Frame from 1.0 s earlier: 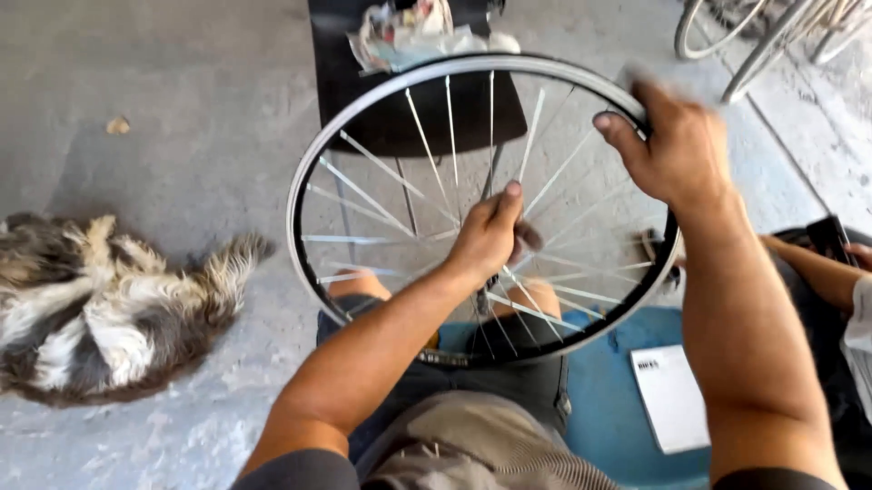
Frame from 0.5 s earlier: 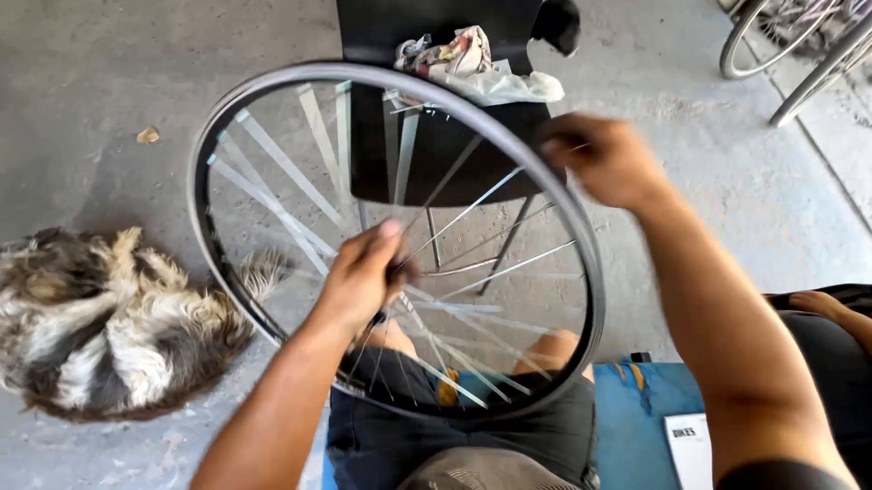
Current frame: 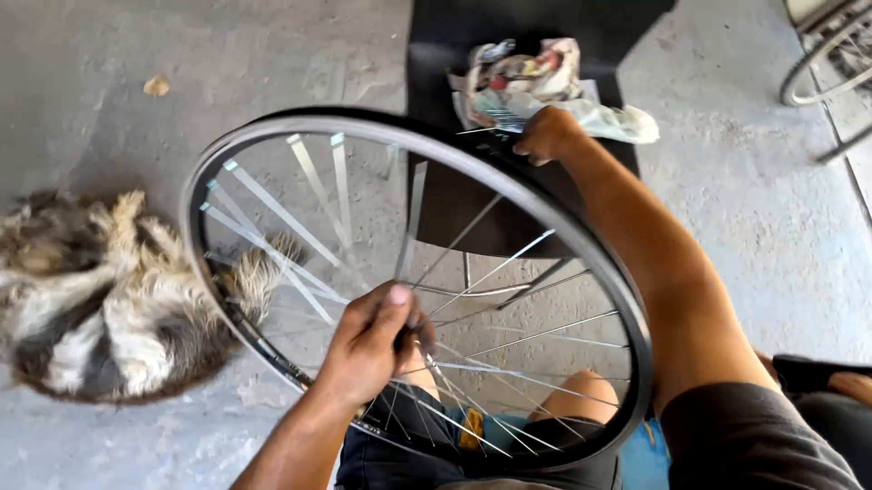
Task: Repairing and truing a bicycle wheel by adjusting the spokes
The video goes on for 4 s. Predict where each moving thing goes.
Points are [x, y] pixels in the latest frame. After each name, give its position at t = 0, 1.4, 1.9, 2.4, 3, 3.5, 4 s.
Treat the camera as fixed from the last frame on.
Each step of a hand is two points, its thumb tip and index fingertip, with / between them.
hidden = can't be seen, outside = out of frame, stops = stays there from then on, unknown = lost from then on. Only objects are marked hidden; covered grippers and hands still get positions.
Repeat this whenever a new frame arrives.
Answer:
black and silver spoked bicycle wheel: [416, 289] [464, 350] [455, 394] [432, 415] [423, 453] outside outside
left hand: [400, 288]/[416, 328] [594, 399]/[573, 436] [603, 468]/outside outside outside outside outside
right hand: [511, 146]/[526, 151] [797, 315]/[782, 274] [862, 414]/[862, 370] [859, 473]/[850, 421] outside/[846, 464] outside outside

